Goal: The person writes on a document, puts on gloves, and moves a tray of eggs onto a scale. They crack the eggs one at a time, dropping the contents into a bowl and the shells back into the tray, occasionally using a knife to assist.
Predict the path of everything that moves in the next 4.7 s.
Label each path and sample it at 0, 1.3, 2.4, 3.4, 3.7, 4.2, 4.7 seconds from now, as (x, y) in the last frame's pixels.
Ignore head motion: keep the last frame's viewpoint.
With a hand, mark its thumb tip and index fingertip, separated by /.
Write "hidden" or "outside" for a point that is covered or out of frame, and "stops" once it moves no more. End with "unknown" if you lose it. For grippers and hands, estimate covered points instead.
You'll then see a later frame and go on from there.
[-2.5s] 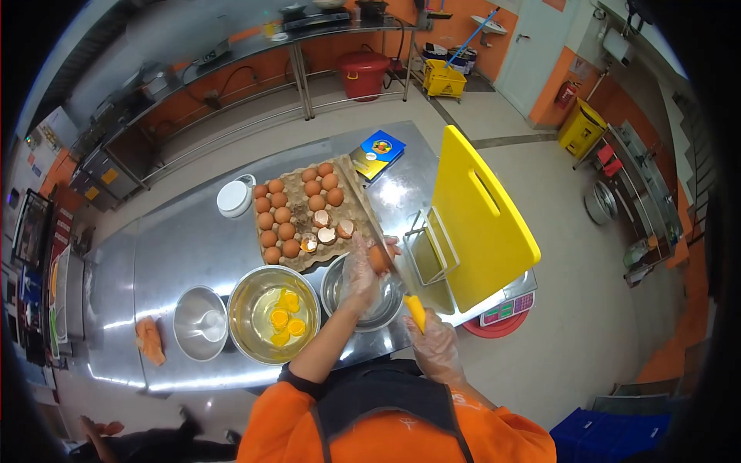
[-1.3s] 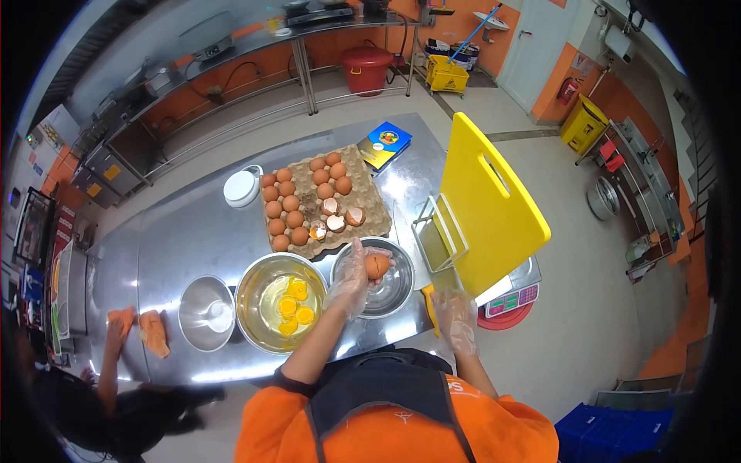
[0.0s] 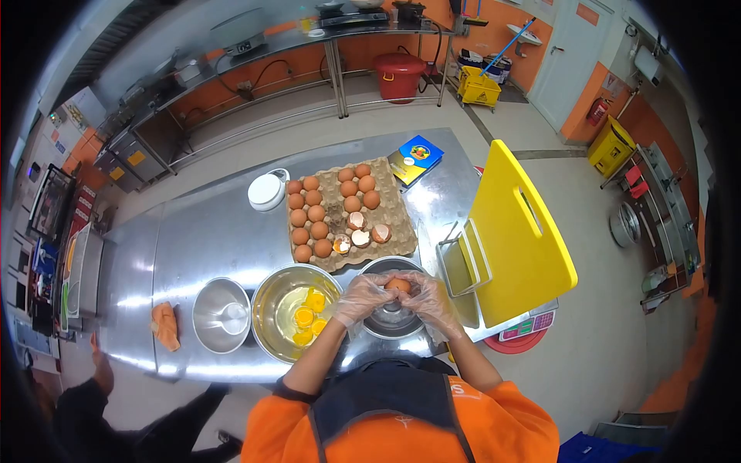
shallow steel bowl: (393, 297) (393, 297) (393, 297) (390, 298) (400, 288) (335, 262) (272, 283)
brown egg: (398, 286) (398, 289) (398, 284) (369, 214) stops
left hand: (399, 293)/(396, 280) (389, 293)/(388, 278) (385, 291)/(392, 279) (260, 308)/(276, 296) (240, 335)/(252, 318) (217, 372)/(225, 354) (213, 393)/(216, 375)
right hand: (397, 293)/(397, 278) (416, 294)/(408, 283) (399, 298)/(408, 278) (425, 302)/(427, 326) (428, 298)/(430, 315) (368, 265)/(385, 279) (310, 290)/(307, 282)

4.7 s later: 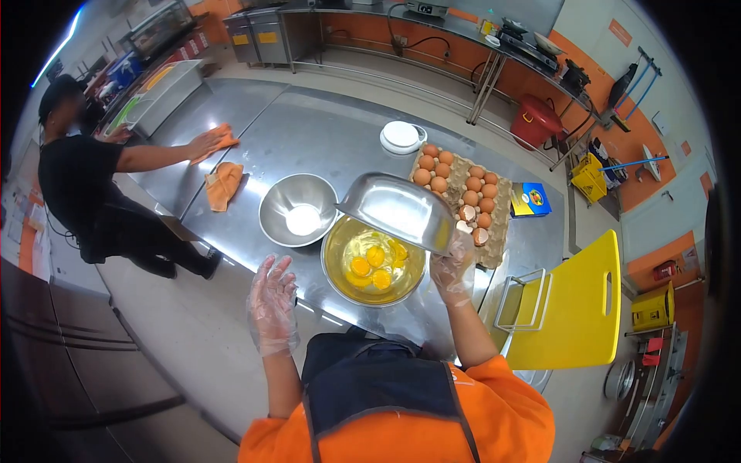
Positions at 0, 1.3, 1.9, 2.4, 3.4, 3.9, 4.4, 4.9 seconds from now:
yellow-handled knife: (476, 315) (476, 315) (476, 315) (488, 317) (506, 321) (500, 324) (506, 302) (514, 300)
shallow steel bowl: (397, 212) (436, 223) (457, 292) stops
brown egg: (489, 191) (489, 191) (489, 191) (490, 201) (456, 283) (453, 285) (484, 292) (484, 292)
left hand: (259, 273)/(271, 258) (314, 254)/(327, 244) (355, 236)/(369, 228) (349, 224)/(359, 216) (451, 266)/(464, 282) (449, 266)/(464, 281) (481, 267)/(495, 286) (484, 265)/(496, 287)
right hand: (432, 240)/(435, 232) (446, 250)/(435, 257) (482, 310)/(473, 330) (491, 200)/(496, 207) (486, 334)/(493, 343) (476, 355)/(474, 359) (474, 357)/(476, 356) (477, 354)/(479, 355)

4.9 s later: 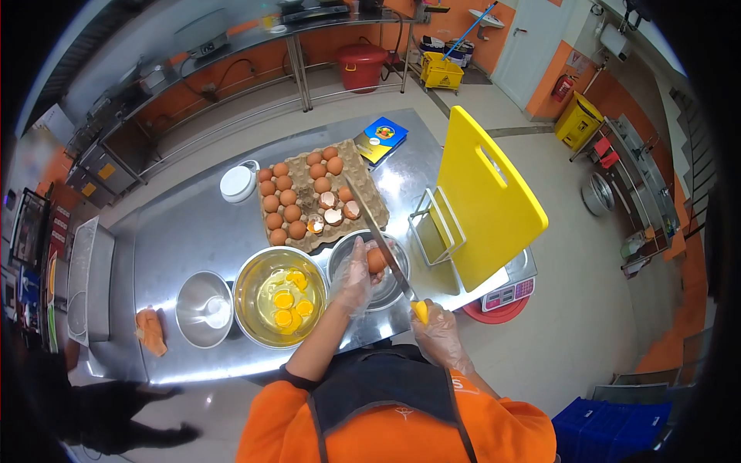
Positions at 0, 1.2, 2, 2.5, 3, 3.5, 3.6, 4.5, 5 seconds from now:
yellow-handled knife: (389, 257) hidden hidden (403, 302) stops
shallow steel bowl: (368, 270) (368, 270) (368, 270) (368, 270) (368, 270) (368, 270) (368, 270) (366, 270) (334, 235)
brown egg: (375, 260) (371, 265) (369, 261) (369, 249) (372, 260) (368, 250) (367, 245) (340, 179) (340, 179)
left hand: (359, 237)/(388, 245) (371, 270)/(368, 260) (371, 266)/(369, 249) (356, 260)/(360, 240) (359, 268)/(357, 261) (356, 252)/(358, 241) (350, 249)/(356, 242) (266, 285)/(273, 274) (223, 342)/(226, 328)
right hand: (415, 314)/(419, 311) (372, 273)/(369, 255) (369, 266)/(370, 248) (392, 249)/(380, 243) (389, 267)/(382, 258) (362, 260)/(368, 237) (357, 252)/(363, 228) (392, 274)/(399, 285) (365, 234)/(382, 252)

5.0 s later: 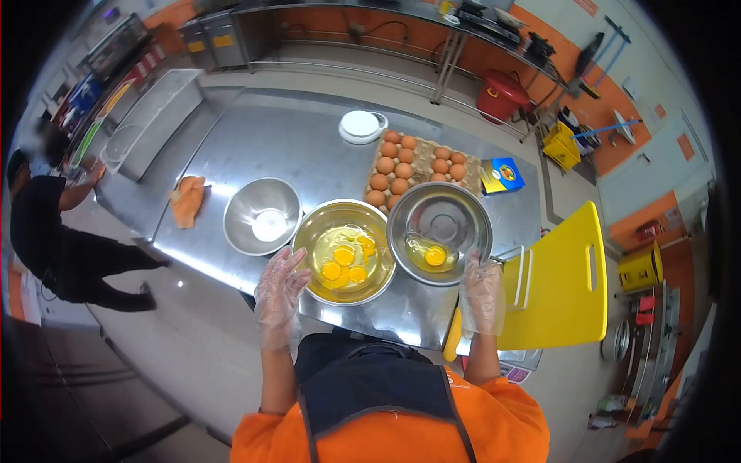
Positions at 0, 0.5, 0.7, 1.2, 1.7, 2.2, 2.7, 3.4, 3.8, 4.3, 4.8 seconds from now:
yellow-handled knife: (456, 318) (456, 318) (456, 318) (456, 318) (456, 318) (456, 318) (456, 318) (456, 318) (484, 288) (474, 285) (480, 282)
shallow steel bowl: (440, 234) (368, 219) (360, 214) (363, 219) (435, 254) (438, 279) stops
brown egg: (457, 171) (457, 171) (457, 171) (457, 171) (457, 171) (457, 171) (457, 171) (423, 279) (424, 279) (452, 275) (454, 277)
left hand: (280, 262)/(286, 249) (239, 289)/(244, 277) (241, 287)/(246, 276) (259, 279)/(263, 266) (322, 250)/(323, 240) (342, 230)/(343, 221) (358, 220)/(360, 213) (425, 260)/(439, 273) (423, 264)/(434, 270) (455, 259)/(466, 264) (457, 264)/(468, 266)
right hand: (471, 251)/(470, 275) (405, 238)/(404, 237) (405, 224)/(407, 223) (392, 235)/(398, 246) (453, 284)/(451, 283) (484, 220)/(490, 236) (459, 167)/(464, 165) (477, 317)/(483, 316) (462, 326)/(464, 336) (457, 340)/(457, 345) (460, 338)/(460, 345)

